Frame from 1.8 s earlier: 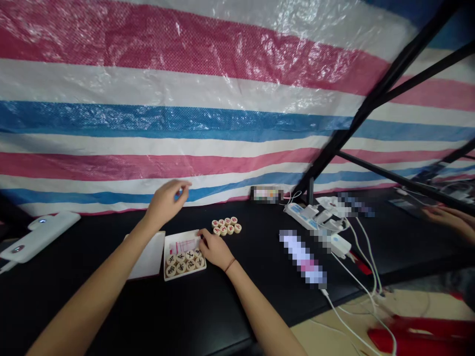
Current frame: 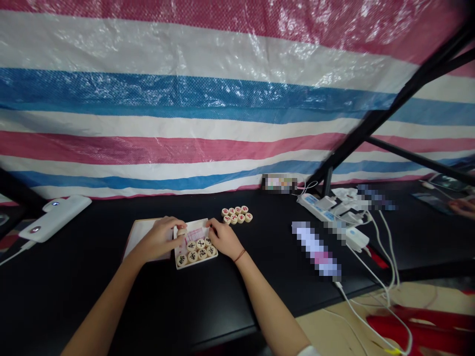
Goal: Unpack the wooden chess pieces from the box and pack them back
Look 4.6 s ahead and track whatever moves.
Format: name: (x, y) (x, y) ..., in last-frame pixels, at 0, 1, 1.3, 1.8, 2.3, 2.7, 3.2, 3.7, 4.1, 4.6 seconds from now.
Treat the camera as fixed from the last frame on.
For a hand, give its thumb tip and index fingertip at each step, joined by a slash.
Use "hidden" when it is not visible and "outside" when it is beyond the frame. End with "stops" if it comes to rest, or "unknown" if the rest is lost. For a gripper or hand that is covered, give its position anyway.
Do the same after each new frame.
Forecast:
white box tray: (194, 243) (185, 250) (185, 250) (190, 249) (191, 248) (189, 247) stops
wooden chess piece, black character: hidden (197, 226) (207, 235) (229, 229) stops
left hand: (185, 235)/(186, 231) (200, 232)/(199, 222) (207, 240)/(208, 232) (185, 227)/(189, 222) (178, 226)/(181, 228) (190, 234)/(189, 240) (189, 239)/(187, 246) (188, 241)/(187, 248) (183, 242)/(184, 249) (184, 243)/(183, 249)
right hand: (212, 230)/(206, 227) (223, 231)/(228, 223) (210, 237)/(210, 232) (230, 233)/(228, 229) (229, 231)/(228, 229) (208, 250)/(214, 234) (198, 262)/(208, 247) (200, 260)/(208, 245) (200, 261)/(205, 232) (200, 263)/(201, 234)

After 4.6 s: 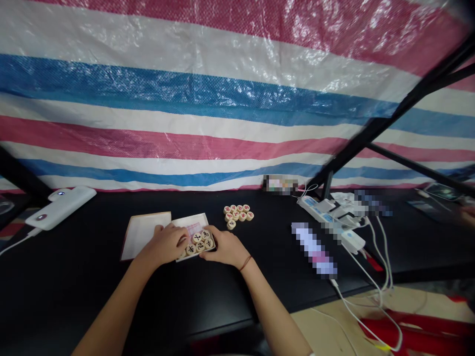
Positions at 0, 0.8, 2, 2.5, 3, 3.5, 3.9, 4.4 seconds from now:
wooden chess piece, black character: hidden (193, 222) (241, 228) (239, 223) stops
wooden chess piece, black character: (197, 237) (197, 237) hidden hidden hidden hidden hidden (217, 234)
left hand: (187, 237)/(186, 243) (199, 224)/(197, 219) (200, 233)/(202, 231) (195, 228)/(200, 229) (197, 235)/(196, 238) (197, 234)/(199, 240) (197, 235)/(202, 235) (208, 233)/(206, 230)
right hand: (203, 257)/(204, 230) (242, 230)/(242, 220) (241, 231)/(241, 224) (240, 228)/(241, 226) (200, 258)/(205, 227) (200, 256)/(205, 229) (201, 256)/(206, 226) (218, 238)/(217, 228)

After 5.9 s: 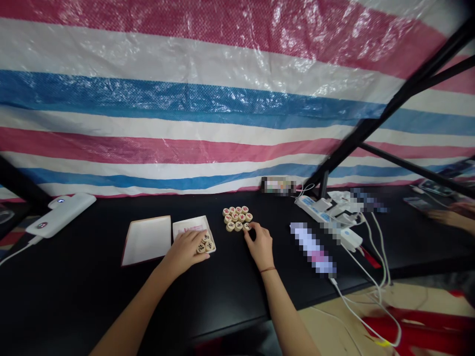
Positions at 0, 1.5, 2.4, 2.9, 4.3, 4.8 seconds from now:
wooden chess piece, black character: hidden (201, 228) (219, 242) (253, 226) stops
wooden chess piece, black character: hidden hidden hidden hidden (187, 248) (210, 243)
left hand: (207, 253)/(208, 234) (203, 232)/(204, 224) (216, 246)/(219, 240) (199, 252)/(199, 243) (188, 248)/(187, 248) (209, 243)/(208, 241)
right hand: (247, 230)/(248, 227) (255, 230)/(257, 223) (219, 248)/(219, 239) (254, 229)/(254, 224) (204, 254)/(205, 233) (211, 250)/(210, 242)

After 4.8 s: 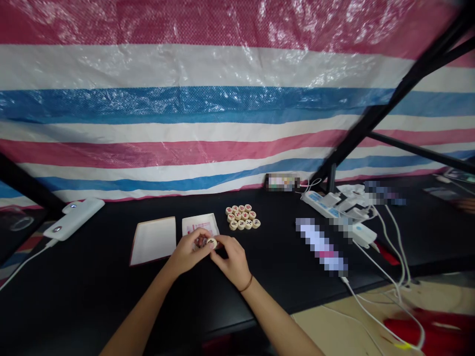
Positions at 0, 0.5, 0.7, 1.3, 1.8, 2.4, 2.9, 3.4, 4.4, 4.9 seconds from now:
wooden chess piece, black character: (212, 242) (234, 235) (234, 235) hidden hidden hidden hidden hidden hidden hidden
wooden chess piece, black character: hidden (202, 229) (218, 242) (234, 235) stops
wooden chess piece, black character: (198, 245) (198, 245) (198, 245) (198, 245) (198, 245) (196, 244) (221, 241) (244, 236) hidden hidden
wooden chess piece, black character: hidden hidden hidden hidden hidden hidden (211, 239) (206, 234) (246, 234) (244, 233)
left hand: (210, 242)/(210, 240) (201, 234)/(204, 227) (213, 246)/(217, 239) (206, 255)/(204, 237) (202, 255)/(201, 244) (198, 246)/(199, 246) (212, 241)/(211, 239) (208, 239)/(208, 230) (208, 250)/(212, 237) (209, 245)/(212, 242)
right hand: (213, 249)/(212, 241) (234, 238)/(238, 233) (221, 247)/(224, 237) (234, 238)/(234, 235) (226, 243)/(226, 235) (214, 249)/(215, 235) (222, 246)/(220, 235) (245, 239)/(246, 237) (245, 237)/(246, 233) (218, 249)/(221, 235)

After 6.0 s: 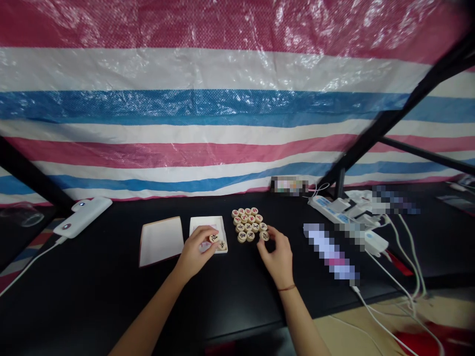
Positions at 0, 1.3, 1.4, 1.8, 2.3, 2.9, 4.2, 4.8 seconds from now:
wooden chess piece, black character: (214, 237) (260, 237) stops
left hand: (215, 241)/(218, 236) (219, 252)/(223, 241) (219, 252)/(222, 242) (220, 253)/(222, 244) (220, 250)/(220, 244) (223, 251)/(223, 242) (231, 263)/(225, 239) (217, 255)/(219, 252)
right hand: (262, 239)/(263, 230) (261, 242)/(261, 238) (260, 242)/(260, 238) (259, 240)/(261, 236) (221, 254)/(217, 238) (222, 252)/(219, 245) (261, 243)/(264, 237) (263, 239)/(265, 235)

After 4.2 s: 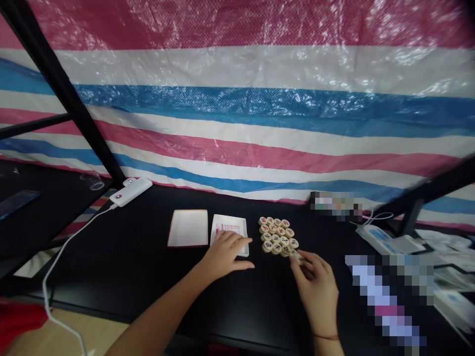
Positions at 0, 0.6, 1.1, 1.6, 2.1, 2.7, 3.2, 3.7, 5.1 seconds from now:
white box tray: (229, 234) (230, 235) (230, 235) (230, 234) (234, 235) (234, 233) (233, 230) (230, 221) (230, 221)
folded paper chessboard: (230, 229) (230, 229) (230, 229) (225, 233) (274, 268) (283, 274) (288, 278) stops
left hand: (254, 269)/(251, 244) (238, 256)/(241, 254) (237, 254)/(239, 254) (218, 233)/(219, 235) (229, 245)/(223, 244) (238, 252)/(234, 256) (222, 242)/(216, 224) (224, 247)/(221, 252) (227, 249)/(224, 258)
right hand: (291, 259)/(294, 253) (292, 255)/(295, 252) (262, 251)/(256, 246) (231, 233)/(228, 226) (276, 260)/(272, 243) (294, 276)/(288, 269) (238, 250)/(234, 244) (238, 248)/(237, 251) (234, 252)/(235, 259)

